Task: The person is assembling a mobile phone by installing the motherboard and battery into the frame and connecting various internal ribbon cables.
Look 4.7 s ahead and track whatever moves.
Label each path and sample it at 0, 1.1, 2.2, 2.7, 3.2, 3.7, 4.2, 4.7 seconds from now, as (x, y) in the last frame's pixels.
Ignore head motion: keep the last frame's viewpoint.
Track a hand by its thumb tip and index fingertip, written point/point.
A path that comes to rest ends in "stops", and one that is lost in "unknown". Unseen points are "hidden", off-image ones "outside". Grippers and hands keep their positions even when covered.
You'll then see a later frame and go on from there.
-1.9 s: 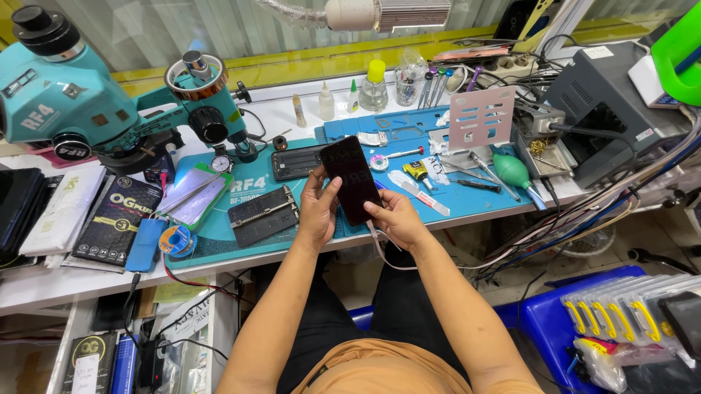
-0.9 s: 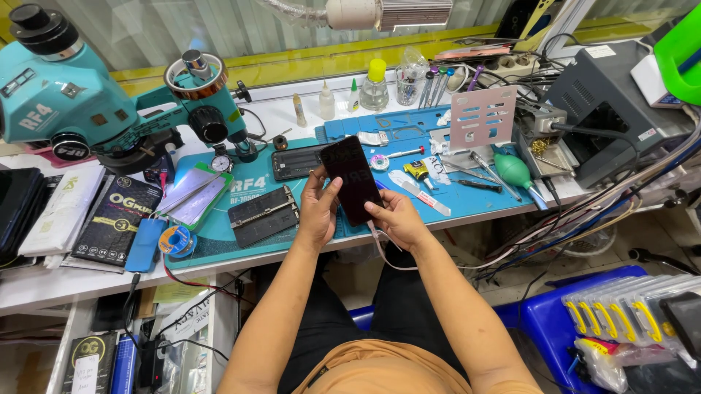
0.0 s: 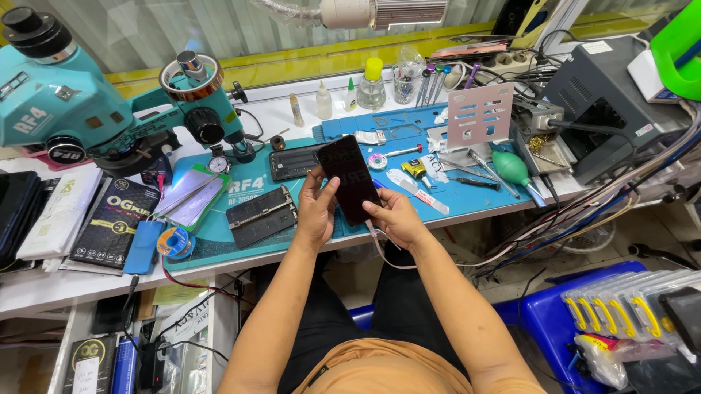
smartphone with exposed internals: (350, 180) (328, 185) (324, 192) (328, 193) stops
left hand: (337, 178)/(331, 165) (331, 175)/(345, 163) (294, 168)/(347, 159) (299, 168)/(351, 163) stops
right hand: (362, 202)/(363, 200) (345, 211)/(345, 200) (316, 208)/(322, 164) (319, 204)/(322, 162) (322, 207)/(328, 163) stops

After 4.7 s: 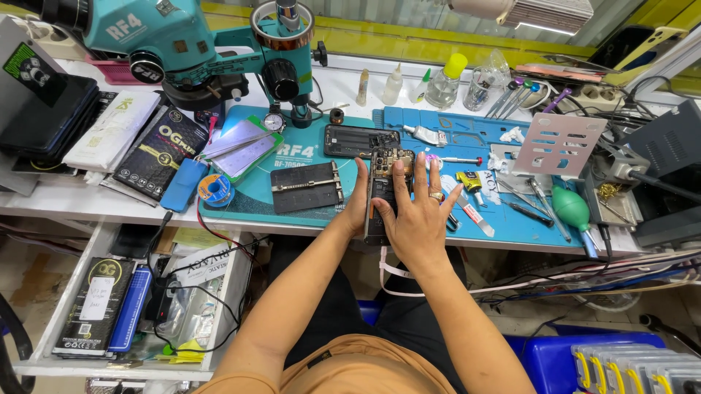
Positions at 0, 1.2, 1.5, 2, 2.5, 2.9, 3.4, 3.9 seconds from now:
smartphone with exposed internals: (382, 189) (391, 185) (388, 194) (391, 197) (391, 198) (393, 198) (393, 198) (398, 202)
left hand: (356, 154)/(408, 163) (381, 175)/(410, 181) (389, 182)/(421, 183) (401, 180)/(418, 189) (400, 183)/(418, 189) (402, 187)/(418, 191) (402, 188)/(409, 183) (411, 198)/(418, 195)
right hand: (374, 197)/(395, 160) (383, 192)/(407, 156) (436, 182)/(436, 162) (418, 195)/(419, 176) (410, 202)/(419, 177) (415, 179)/(418, 173) (419, 182)/(419, 170) (424, 176)/(422, 174)

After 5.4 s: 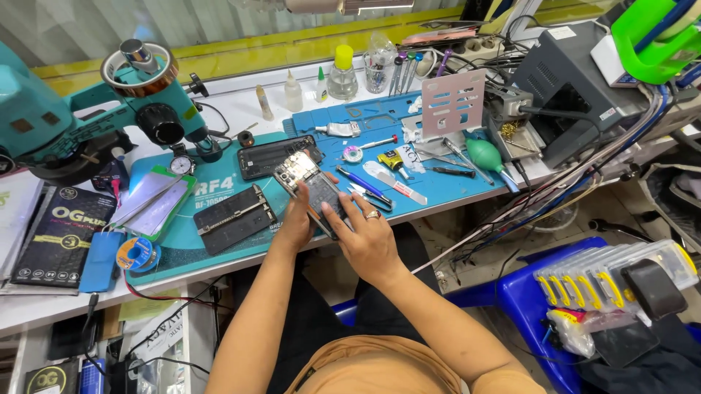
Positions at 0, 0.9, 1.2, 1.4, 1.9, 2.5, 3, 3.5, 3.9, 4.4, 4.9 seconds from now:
smartphone with exposed internals: (313, 190) (332, 193) (339, 177) (331, 169) (297, 177) (293, 177) (291, 177) (295, 177) (303, 179) stops
pale pink charging cable with tag: (425, 265) (425, 265) (425, 265) (425, 265) (420, 247) (410, 248) (438, 264) (445, 261) (431, 261) (416, 251) (416, 251)
left hand: (292, 179)/(332, 171) (312, 174)/(307, 173) (323, 181)/(302, 148) (332, 197)/(321, 155) (332, 190)/(326, 164) (332, 199)/(324, 167) (329, 190)/(317, 167) (334, 193)/(320, 173) (349, 200)/(336, 172) (334, 185)/(313, 150) (339, 180)/(326, 156)
right hand: (337, 225)/(324, 204) (347, 216)/(346, 207) (354, 204)/(354, 194) (353, 195)/(345, 179) (348, 215)/(355, 192) (340, 206)/(339, 202) (348, 201)/(349, 207) (340, 203)/(347, 202) (352, 227)/(366, 211) (383, 289)/(387, 291) (383, 286)/(386, 289)

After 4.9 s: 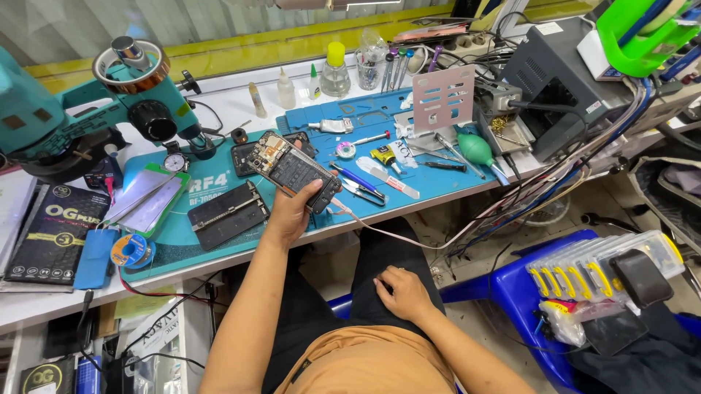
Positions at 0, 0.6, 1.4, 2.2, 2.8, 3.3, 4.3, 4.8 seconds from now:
smartphone with exposed internals: (294, 171) (292, 173) (294, 172) (292, 173) (293, 173) (291, 172) (285, 175) (267, 182)
pale pink charging cable with tag: (407, 241) (407, 241) (418, 243) (538, 205) (524, 200) (524, 200) hidden hidden
left hand: (328, 176)/(315, 152) (328, 181)/(308, 150) (332, 194)/(304, 148) (326, 196)/(293, 148) (327, 196)/(296, 147) (326, 196)/(294, 148) (325, 191)/(314, 169) (310, 196)/(297, 177)
right hand: (377, 280)/(380, 284) (375, 281)/(378, 284) (336, 209)/(336, 204) (558, 171)/(579, 153) (536, 195)/(542, 186) (555, 188)/(554, 179) (481, 244)/(481, 246) unknown

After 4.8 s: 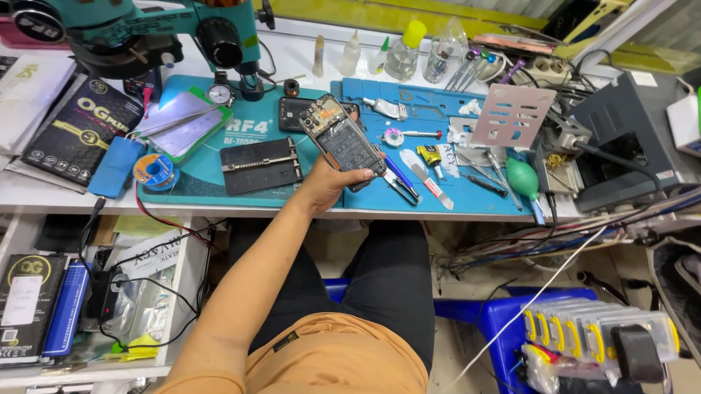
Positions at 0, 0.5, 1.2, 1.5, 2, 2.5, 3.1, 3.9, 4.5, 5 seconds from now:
smartphone with exposed internals: (342, 142) (343, 141) (355, 141) (354, 139) (353, 139) (347, 134) (349, 134) (355, 139) (370, 150) (380, 158)
white charging cable: hidden hidden (490, 250) (488, 270) (491, 261) (434, 262) (457, 260) stops
left hand: (381, 172)/(373, 147) (378, 169)/(364, 134) (392, 168)/(384, 143) (394, 167)/(386, 141) (396, 168)/(389, 144) (388, 159)/(380, 142) (378, 164)/(359, 106) (393, 159)/(386, 134) (404, 178)/(402, 144) (383, 199)/(394, 152)

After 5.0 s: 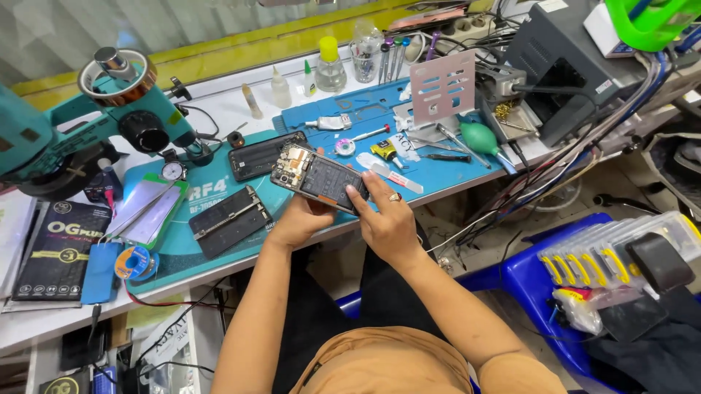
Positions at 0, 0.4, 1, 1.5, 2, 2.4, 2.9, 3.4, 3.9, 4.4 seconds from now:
smartphone with exposed internals: (321, 178) (322, 187) (323, 189) (327, 181) (297, 190) (292, 188) (296, 190) (297, 188) (324, 191) (330, 177)
left hand: (341, 215)/(334, 167) (305, 174)/(306, 148) (305, 170)/(299, 172) (306, 169)/(304, 156) (269, 166)/(292, 144) (266, 166)/(295, 141) (266, 171)/(297, 148) (262, 168)/(290, 143) (294, 164)/(294, 146) (304, 169)/(299, 162)
right hand: (365, 201)/(347, 188) (365, 211)/(345, 196) (349, 224)/(343, 209) (349, 215)/(345, 203) (306, 238)/(305, 204) (286, 216)/(291, 172) (289, 213)/(295, 174) (312, 226)/(313, 184) (339, 218)/(334, 197) (363, 196)/(353, 191)

